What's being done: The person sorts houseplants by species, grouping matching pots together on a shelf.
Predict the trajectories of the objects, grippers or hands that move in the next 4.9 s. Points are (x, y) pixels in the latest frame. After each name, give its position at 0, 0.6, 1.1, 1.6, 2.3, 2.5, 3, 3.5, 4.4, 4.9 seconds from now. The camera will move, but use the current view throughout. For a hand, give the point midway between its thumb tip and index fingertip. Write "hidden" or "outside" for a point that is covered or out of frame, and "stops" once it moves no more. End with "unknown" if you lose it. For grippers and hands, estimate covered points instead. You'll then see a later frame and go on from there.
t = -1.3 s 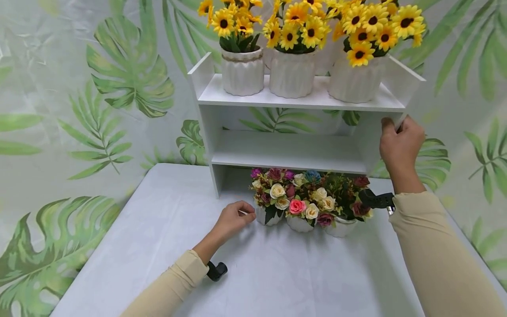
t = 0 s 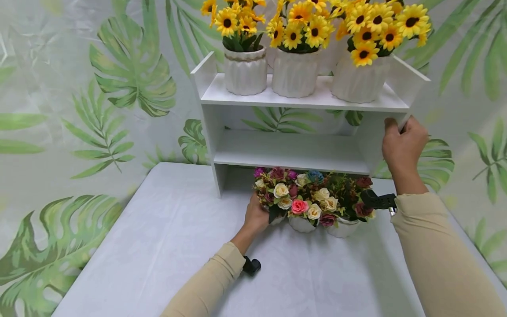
white pot of purple and cream roses: (273, 197) (273, 197) (260, 197) (232, 189) (261, 153) (278, 143) (299, 133) (313, 132) (331, 132) (344, 134)
left hand: (276, 197) (273, 196) (255, 196) (236, 197) (261, 161) (273, 149) (291, 141) (308, 134) (329, 130) (341, 133)

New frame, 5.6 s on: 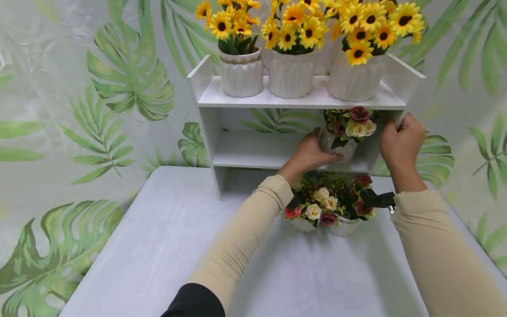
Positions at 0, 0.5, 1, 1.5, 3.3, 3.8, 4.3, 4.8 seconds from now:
white pot of pink, cream and blue roses: (306, 203) (306, 203) (306, 203) (306, 203) hidden (304, 200) (282, 199) (259, 187)
left hand: (333, 140) (307, 153) (280, 196) (293, 209) unknown

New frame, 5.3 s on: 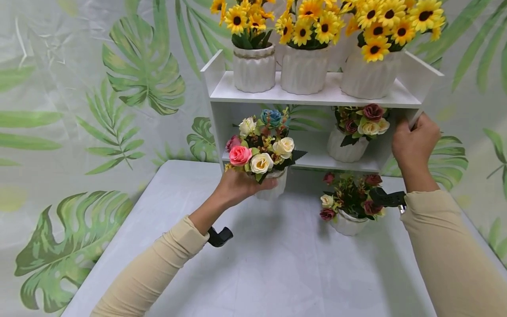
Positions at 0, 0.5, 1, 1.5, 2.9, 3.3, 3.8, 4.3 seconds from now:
white pot of pink, cream and blue roses: (265, 154) (272, 133) (283, 132) (292, 131) (297, 128) stops
left hand: (274, 163) (281, 142) unknown

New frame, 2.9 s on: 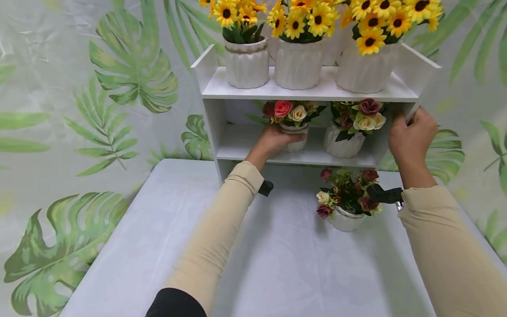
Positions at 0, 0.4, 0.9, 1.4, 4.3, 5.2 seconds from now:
white pot of dusky red and cream roses: (347, 200) (347, 200) (347, 200) (347, 200) (333, 201) (263, 180)
left hand: (297, 126) (285, 163) (300, 209) (319, 204) (341, 199) (276, 191)

